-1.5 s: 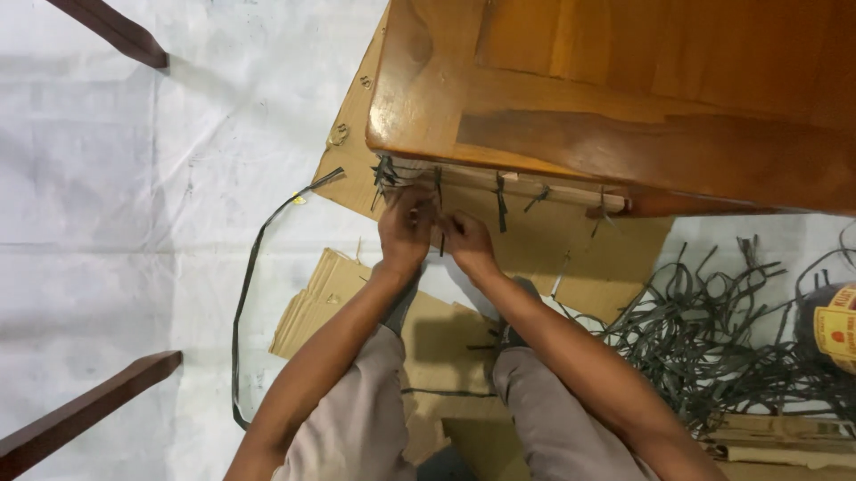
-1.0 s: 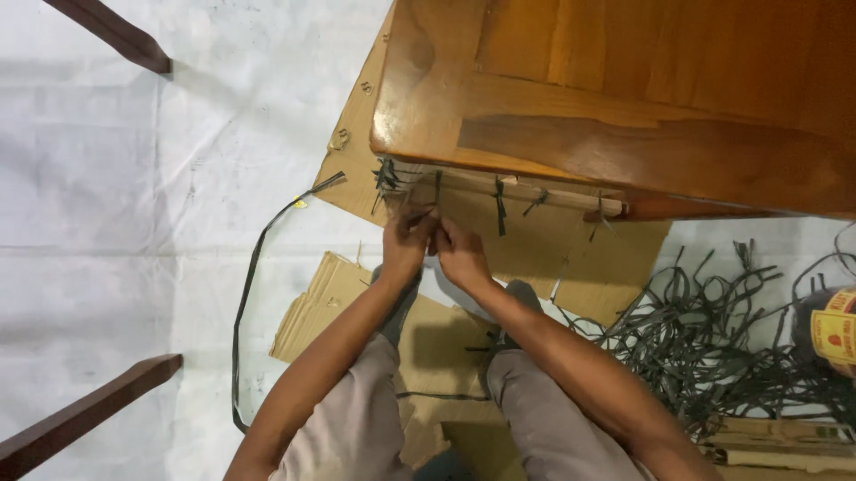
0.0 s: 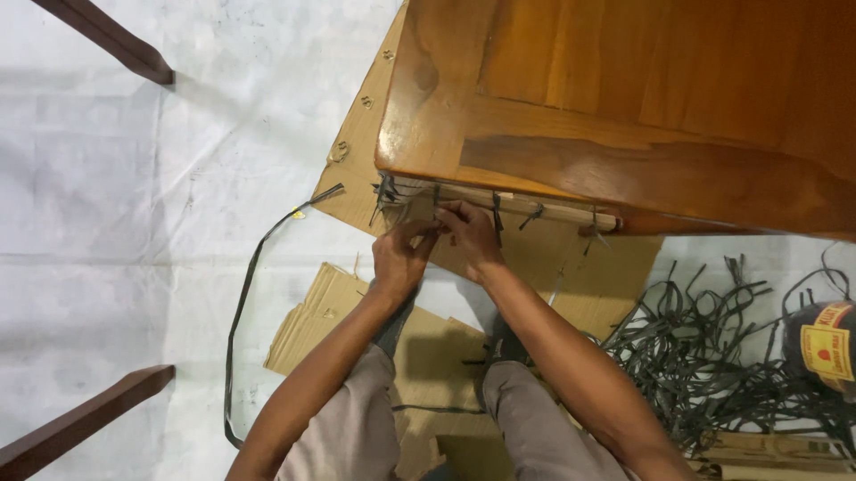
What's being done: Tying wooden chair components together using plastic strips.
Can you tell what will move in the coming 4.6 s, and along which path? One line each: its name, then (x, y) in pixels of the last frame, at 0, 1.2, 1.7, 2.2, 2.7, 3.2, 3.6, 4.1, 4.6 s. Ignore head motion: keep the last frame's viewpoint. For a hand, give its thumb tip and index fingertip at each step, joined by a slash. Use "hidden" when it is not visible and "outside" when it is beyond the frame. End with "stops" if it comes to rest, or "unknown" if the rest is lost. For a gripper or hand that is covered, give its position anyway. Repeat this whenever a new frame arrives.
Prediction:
short black plastic strip: (436, 210) (435, 206) (436, 203) (443, 200) (442, 201) (445, 200) stops
left hand: (436, 232)/(435, 224) (431, 221)/(435, 208) (422, 208)/(426, 206) (434, 209)/(439, 207) (428, 208)/(438, 211) (433, 210)/(438, 203) (442, 211)/(438, 203) (441, 206)/(441, 198) (445, 202)/(443, 192)

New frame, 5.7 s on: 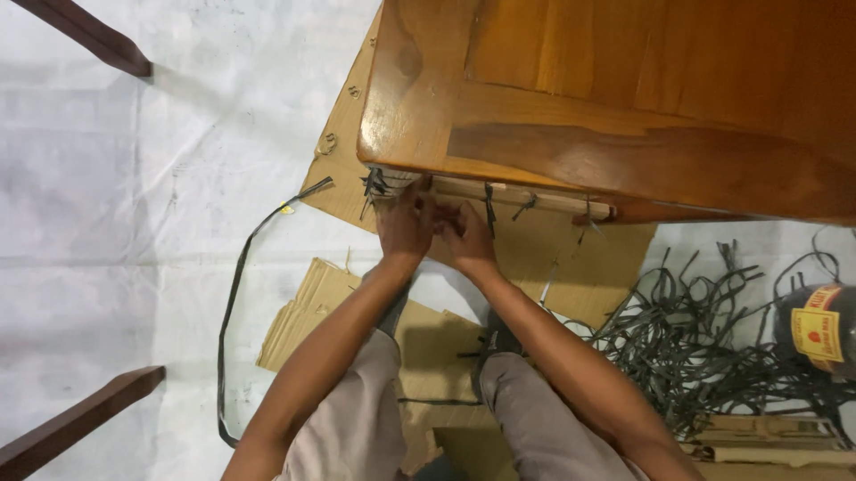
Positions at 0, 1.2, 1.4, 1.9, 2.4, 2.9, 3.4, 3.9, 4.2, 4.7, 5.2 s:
left hand: (429, 195)/(421, 173) (426, 193)/(435, 184) (424, 194)/(434, 185) (424, 194)/(430, 187) (426, 194)/(426, 188) (423, 195)/(423, 188) (421, 193)/(422, 185) (418, 199)/(418, 188) stops
right hand: (442, 221)/(439, 209) (441, 204)/(443, 198) (439, 201)/(440, 196) (440, 189)/(443, 177) (434, 182)/(442, 184) (432, 191)/(431, 183) (433, 194)/(432, 185) (435, 193)/(436, 179) (432, 192)/(433, 181) (434, 196)/(434, 185) (447, 180)/(454, 172)

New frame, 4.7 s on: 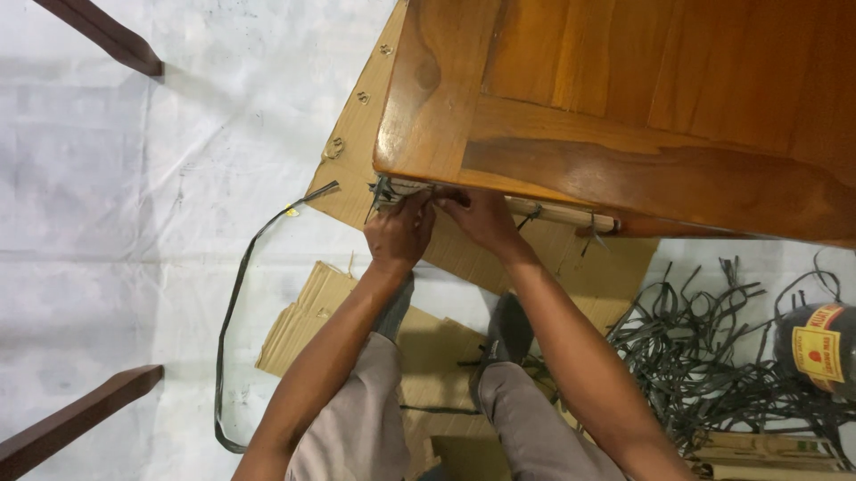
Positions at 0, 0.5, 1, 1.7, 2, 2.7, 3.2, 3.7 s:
left hand: (428, 205)/(428, 194) (427, 204)/(427, 197) (430, 209)/(425, 201) (434, 201)/(429, 200) (430, 203)/(425, 205) (395, 218)/(397, 210) (610, 208)/(579, 194) (593, 112)/(543, 134)
right hand: (440, 201)/(441, 190) (454, 186)/(461, 178) (455, 178)/(463, 173) (452, 173)/(461, 163) (453, 177)/(458, 167) (477, 209)/(482, 206) (799, 280)/(805, 267) outside

